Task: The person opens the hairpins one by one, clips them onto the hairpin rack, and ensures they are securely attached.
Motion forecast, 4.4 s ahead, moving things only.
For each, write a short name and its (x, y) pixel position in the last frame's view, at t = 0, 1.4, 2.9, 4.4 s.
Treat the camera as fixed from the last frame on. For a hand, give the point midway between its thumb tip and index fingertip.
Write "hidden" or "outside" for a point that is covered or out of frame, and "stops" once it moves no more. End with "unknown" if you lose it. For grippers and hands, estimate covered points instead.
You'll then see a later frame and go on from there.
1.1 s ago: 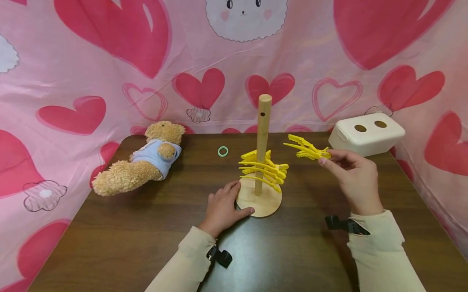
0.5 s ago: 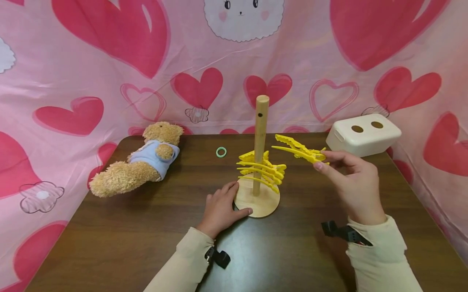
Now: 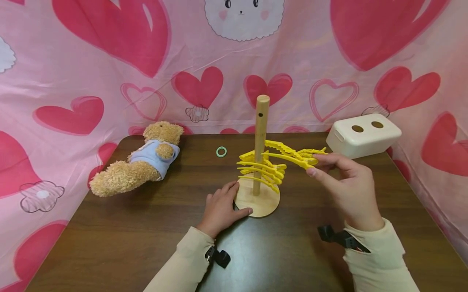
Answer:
yellow hairpin: (290, 155) (267, 158) stops
right hand: (314, 163) (288, 165) (303, 159) (326, 158)

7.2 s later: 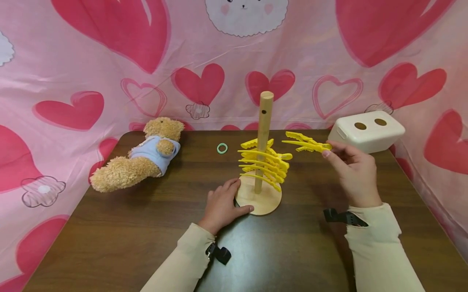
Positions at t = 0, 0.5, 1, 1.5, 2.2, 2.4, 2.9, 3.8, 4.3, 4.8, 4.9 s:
yellow hairpin: (308, 143) (308, 143) (292, 148) (277, 149) (269, 147) stops
right hand: (328, 148) (333, 148) (320, 154) (301, 155) (291, 153) (291, 152) (294, 152) (326, 143) (325, 143) (329, 145) (327, 147)

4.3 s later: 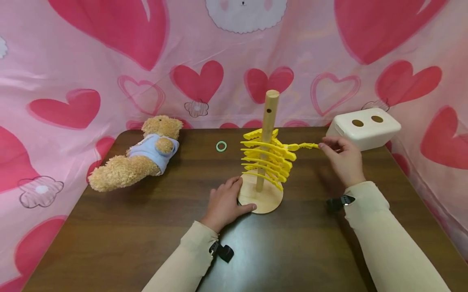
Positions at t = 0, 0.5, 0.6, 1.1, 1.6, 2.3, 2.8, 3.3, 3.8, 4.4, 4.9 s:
yellow hairpin: (309, 146) (311, 145) (310, 145) (310, 148) (307, 150) (311, 154) (316, 140) (329, 128) (316, 135) (300, 137) (296, 138)
right hand: (324, 141) (328, 143) (325, 144) (322, 152) (321, 153) (326, 149) (333, 142) (351, 133) (342, 139) (323, 143) (319, 146)

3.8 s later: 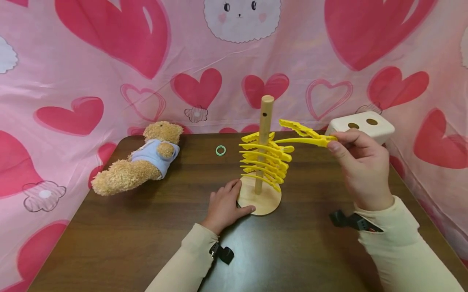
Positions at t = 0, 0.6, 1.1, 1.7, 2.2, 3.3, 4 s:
yellow hairpin: (308, 135) (293, 137) (288, 139) (279, 138) (274, 138) stops
right hand: (333, 140) (316, 144) (312, 147) (303, 146) (299, 144) (292, 141) (291, 141)

